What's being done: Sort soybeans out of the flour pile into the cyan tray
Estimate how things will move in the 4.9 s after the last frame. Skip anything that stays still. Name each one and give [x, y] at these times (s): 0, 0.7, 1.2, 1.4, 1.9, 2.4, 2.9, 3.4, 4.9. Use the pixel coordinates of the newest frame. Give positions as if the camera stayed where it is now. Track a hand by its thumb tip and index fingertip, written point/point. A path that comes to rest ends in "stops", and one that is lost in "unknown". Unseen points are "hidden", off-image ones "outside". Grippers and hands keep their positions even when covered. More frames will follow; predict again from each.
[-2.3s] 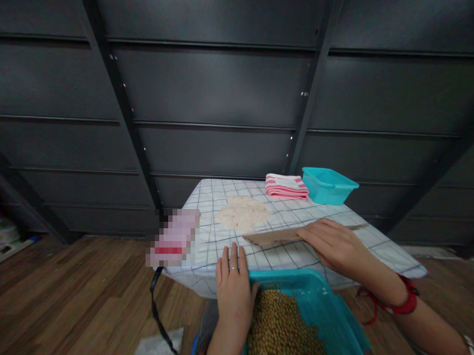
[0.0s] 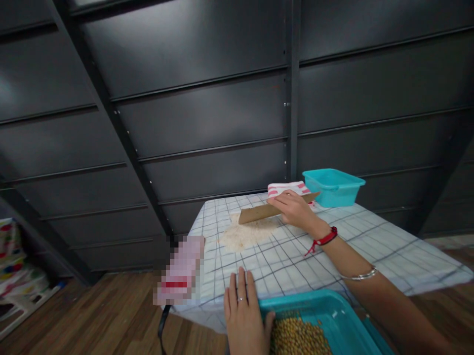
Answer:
brown cardboard piece: [273, 209] [275, 201] [252, 200] [251, 201] [270, 197] [283, 211] [295, 213] [284, 212] [299, 232]
right hand: [282, 205]/[266, 202] [282, 200]/[270, 195] [248, 196]/[245, 197] [252, 197]/[246, 199] [275, 191]/[262, 191] [289, 207]/[275, 206] [300, 209]/[284, 207] [292, 209]/[277, 207] [314, 225]/[300, 229]

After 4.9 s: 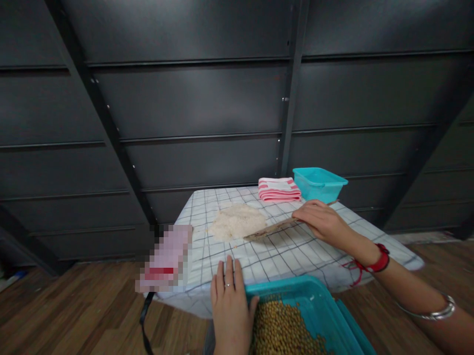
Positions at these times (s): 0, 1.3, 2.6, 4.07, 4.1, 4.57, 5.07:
brown cardboard piece: [290, 223] [298, 230] [305, 232] [317, 246] [317, 247] [323, 254] [326, 254]
right hand: [305, 217]/[290, 220] [320, 224]/[303, 227] [327, 227]/[307, 230] [344, 242]/[324, 248] [346, 243]/[326, 249] [357, 248]/[335, 255] [361, 248]/[337, 256]

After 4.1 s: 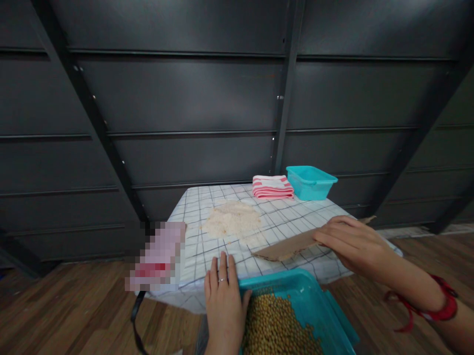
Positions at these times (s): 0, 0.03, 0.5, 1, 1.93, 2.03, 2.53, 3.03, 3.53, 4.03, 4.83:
brown cardboard piece: [307, 240] [307, 241] [313, 247] [316, 247] [320, 267] [323, 254] [325, 247] [323, 257] [303, 211] [313, 217] [319, 222]
right hand: [332, 236]/[314, 241] [334, 236]/[316, 242] [344, 241]/[324, 248] [348, 240]/[326, 248] [363, 257]/[346, 266] [363, 249]/[342, 254] [357, 240]/[330, 243] [359, 249]/[337, 253] [312, 208]/[298, 208] [322, 214]/[306, 215] [330, 218]/[313, 219]

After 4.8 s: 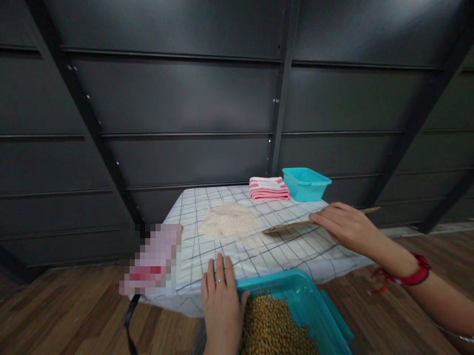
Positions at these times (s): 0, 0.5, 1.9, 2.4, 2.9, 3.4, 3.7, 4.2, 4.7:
brown cardboard piece: [313, 223] [320, 227] [320, 233] [321, 250] [307, 244] [266, 231] [271, 232] [278, 231] [295, 242]
right hand: [324, 218]/[308, 220] [337, 222]/[319, 225] [342, 227]/[321, 231] [353, 242]/[332, 250] [336, 238]/[317, 243] [276, 225]/[264, 228] [283, 229]/[270, 231] [291, 231]/[281, 234] [320, 237]/[303, 245]

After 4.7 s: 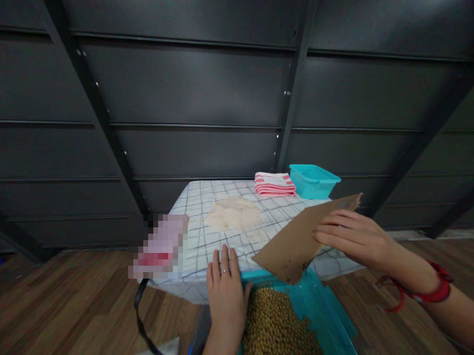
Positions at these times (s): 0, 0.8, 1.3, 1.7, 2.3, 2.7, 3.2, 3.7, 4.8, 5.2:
brown cardboard piece: [305, 237] [309, 241] [316, 243] [299, 229] [299, 232] [284, 217] [280, 210] [276, 196] [283, 203] [283, 206]
right hand: [333, 233]/[314, 240] [333, 235]/[316, 241] [349, 238]/[330, 243] [318, 228]/[304, 232] [321, 228]/[304, 234] [295, 217]/[284, 218] [292, 206]/[280, 208] [283, 190]/[273, 190] [295, 196]/[282, 198] [291, 201]/[283, 203]

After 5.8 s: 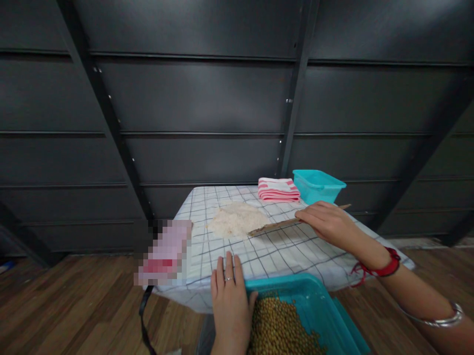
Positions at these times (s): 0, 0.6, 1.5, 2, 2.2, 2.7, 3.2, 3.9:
brown cardboard piece: [295, 222] [312, 234] [327, 256] [312, 209] [301, 208] [309, 207] [306, 213] [309, 217]
right hand: [309, 216]/[295, 218] [334, 227]/[316, 230] [363, 247]/[343, 251] [322, 206]/[309, 205] [305, 204]/[294, 202] [318, 204]/[306, 203] [318, 209]/[303, 208] [321, 212]/[307, 212]

